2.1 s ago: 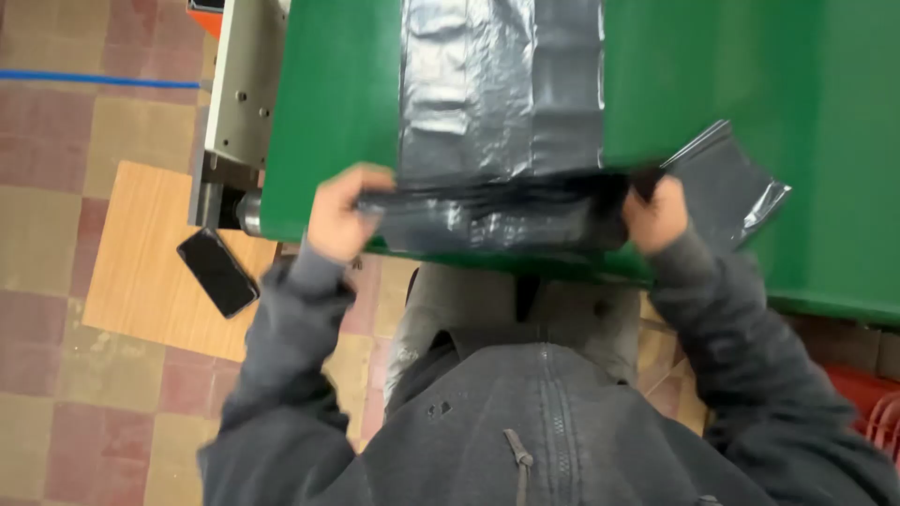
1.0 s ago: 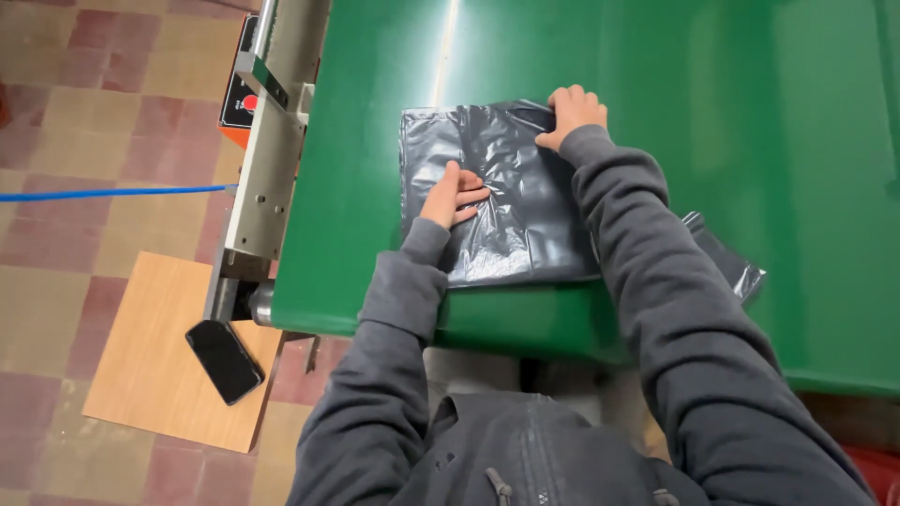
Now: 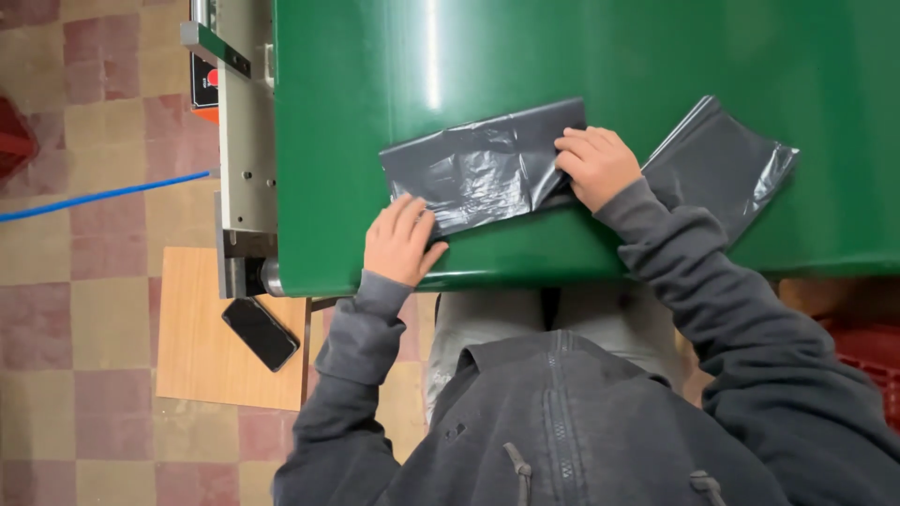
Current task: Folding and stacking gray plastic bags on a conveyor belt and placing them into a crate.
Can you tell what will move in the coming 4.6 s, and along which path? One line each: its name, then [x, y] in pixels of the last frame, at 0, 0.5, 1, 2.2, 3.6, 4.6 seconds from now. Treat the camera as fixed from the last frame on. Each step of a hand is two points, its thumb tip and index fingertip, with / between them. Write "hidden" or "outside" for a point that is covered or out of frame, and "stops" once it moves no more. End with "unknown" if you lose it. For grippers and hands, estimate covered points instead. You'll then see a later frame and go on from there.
gray plastic bag: [485, 169] [511, 209] [530, 185] [696, 169] outside hidden
gray plastic bag: [724, 166] [724, 166] [724, 166] [724, 198] outside hidden
left hand: [452, 241]/[431, 210] [487, 202]/[484, 235] [497, 177]/[480, 165] [681, 155]/[682, 133] [787, 284]/[814, 253] [659, 283]/[655, 268]
right hand: [570, 163]/[562, 162] [514, 269]/[499, 259] [546, 220]/[546, 209] [717, 174]/[772, 104] outside unknown

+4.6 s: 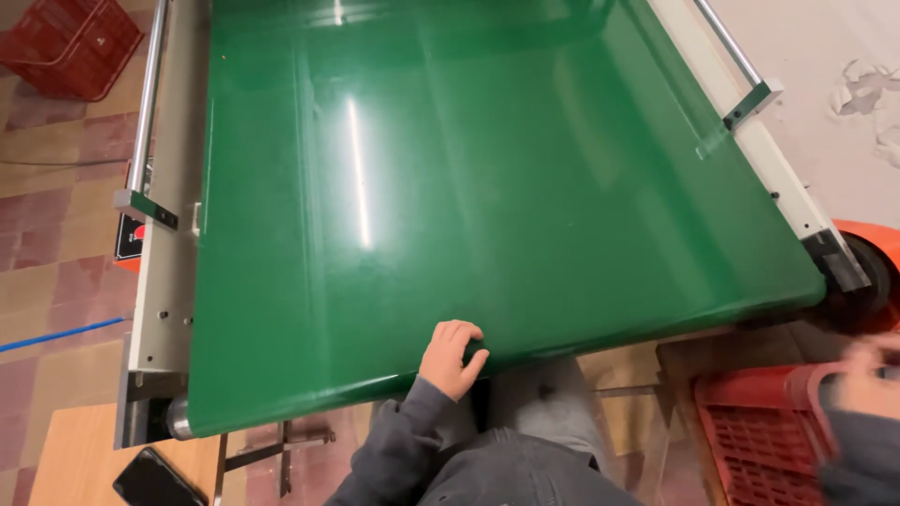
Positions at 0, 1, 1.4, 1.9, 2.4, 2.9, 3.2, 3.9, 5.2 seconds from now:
gray plastic bag: hidden hidden [501, 97] [501, 97] [519, 281] [502, 267] [501, 263] [510, 254] [527, 314]
left hand: [487, 355]/[481, 341] [496, 361]/[494, 337] [512, 362]/[515, 313] [526, 360]/[523, 316] [483, 398]/[486, 383] [427, 233]/[421, 219] [432, 224]/[414, 208] [468, 263]/[486, 256] [480, 406]/[479, 347]

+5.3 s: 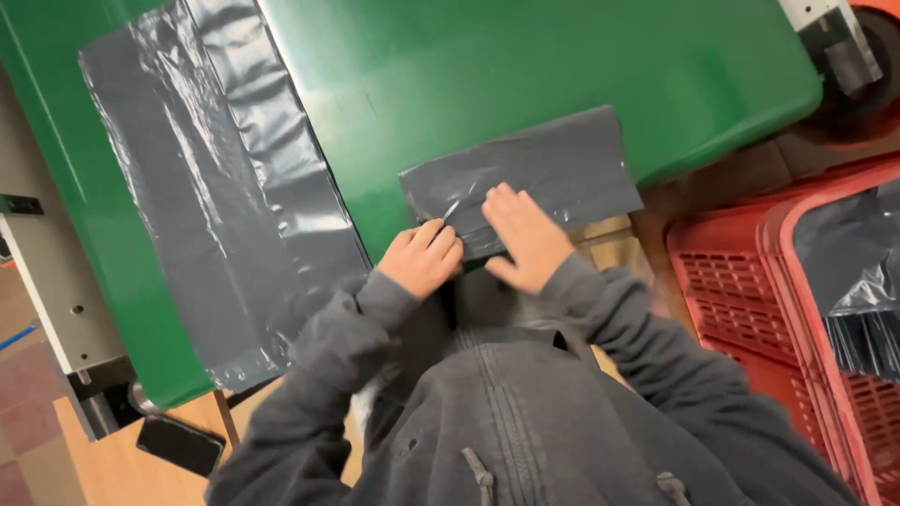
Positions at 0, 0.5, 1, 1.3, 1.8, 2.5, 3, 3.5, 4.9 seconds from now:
gray plastic bag: [523, 176] [502, 190] [491, 197] [449, 228] stops
gray plastic bag: [222, 190] [222, 190] [222, 190] [227, 260] [185, 271] [206, 209] [301, 168] [302, 171] [301, 230]
left hand: [464, 264]/[455, 240] [434, 160]/[458, 190] [436, 209]/[415, 198] [320, 368]/[262, 323] [165, 376]/[158, 353] [145, 369]/[142, 350] [199, 185]/[196, 191] [212, 169]/[193, 167] [206, 224]/[252, 255]
right hand: [493, 251]/[487, 193] [528, 229]/[526, 225] [536, 225]/[561, 216] [380, 327]/[342, 300] [293, 336]/[248, 328] [331, 292]/[327, 285] [300, 90]/[310, 73] [314, 96]/[325, 74] [318, 291]/[312, 285]

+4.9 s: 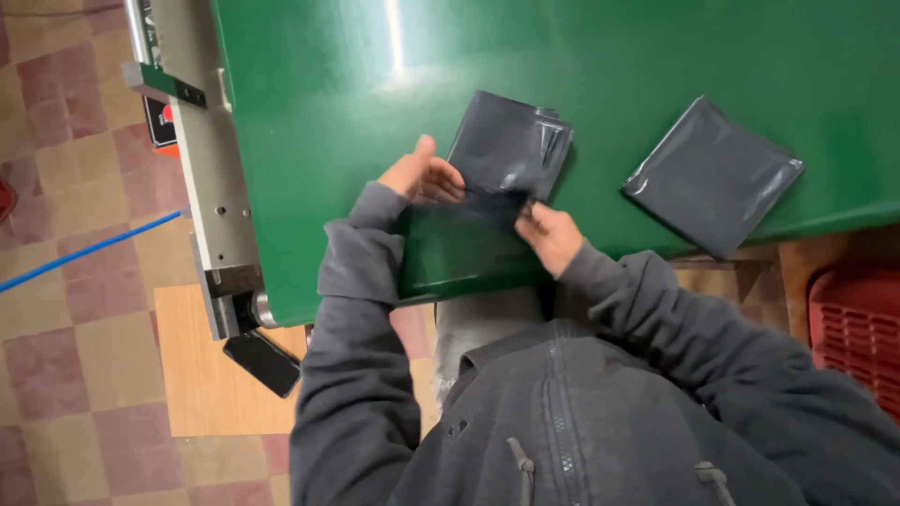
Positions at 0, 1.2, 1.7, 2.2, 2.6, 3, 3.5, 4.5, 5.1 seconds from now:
gray plastic bag: [713, 177] [718, 139] [719, 159] [863, 195] outside outside outside hidden hidden
gray plastic bag: [503, 162] [697, 126] [696, 146] [776, 166] outside outside outside hidden hidden
left hand: [427, 142]/[458, 181] [660, 109]/[647, 102] [701, 119]/[651, 100] [867, 166]/[891, 127] [866, 198]/outside [803, 179]/[818, 136] [772, 179]/[786, 145] [631, 238]/[624, 225] [617, 253]/[617, 235]
right hand: [519, 226]/[512, 220] [755, 130]/[812, 96] [750, 156]/[823, 117] [862, 172]/outside outside outside outside unknown

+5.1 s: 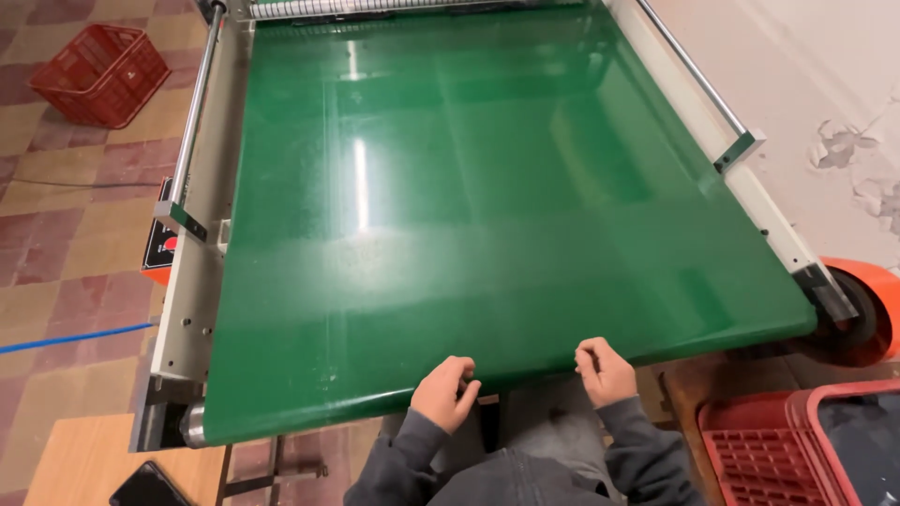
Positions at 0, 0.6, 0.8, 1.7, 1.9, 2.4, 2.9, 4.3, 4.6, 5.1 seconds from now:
gray plastic bag: hidden hidden [518, 104] [570, 269] [574, 295] [519, 243] [514, 247] [527, 271] stops
left hand: [472, 387]/[471, 369] [511, 382]/[508, 361] [526, 382]/[523, 353] [567, 381]/[568, 376] [572, 418]/[567, 400] [461, 215]/[451, 217] [460, 219]/[437, 206] [417, 227]/[471, 242] [455, 259]/[446, 255] [499, 337]/[486, 332]
right hand: [582, 355]/[581, 354] [630, 358]/[644, 351] [620, 362]/[635, 352] [650, 384]/[654, 358] [696, 356]/[692, 340] [579, 208]/[593, 206] [557, 198]/[593, 185] [591, 243]/[598, 234] [595, 269]/[597, 269] [498, 349]/[495, 311]

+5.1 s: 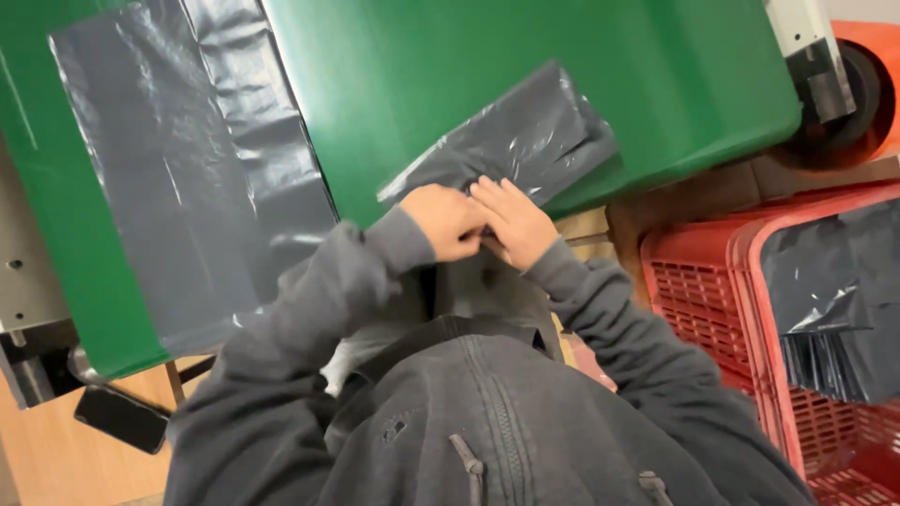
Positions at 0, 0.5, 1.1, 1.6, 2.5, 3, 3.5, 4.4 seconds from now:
gray plastic bag: [513, 148] [530, 153] [547, 162] stops
gray plastic bag: [194, 162] [194, 162] [194, 162] [214, 216] [312, 154] [304, 152] [289, 173] [275, 232]
left hand: [478, 229]/[463, 223] [490, 131]/[466, 132] [193, 310]/[193, 328] [186, 353]/[189, 358] [237, 171]/[213, 140] [267, 163]/[271, 158] [119, 153]/[223, 146] [255, 247]/[267, 264]
right hand: [479, 241]/[474, 199] [564, 181]/[557, 174] [422, 303]/[420, 283] [398, 317]/[410, 311] [355, 86]/[347, 38] [350, 91]/[349, 58] [335, 109]/[299, 81] [308, 289]/[296, 280]

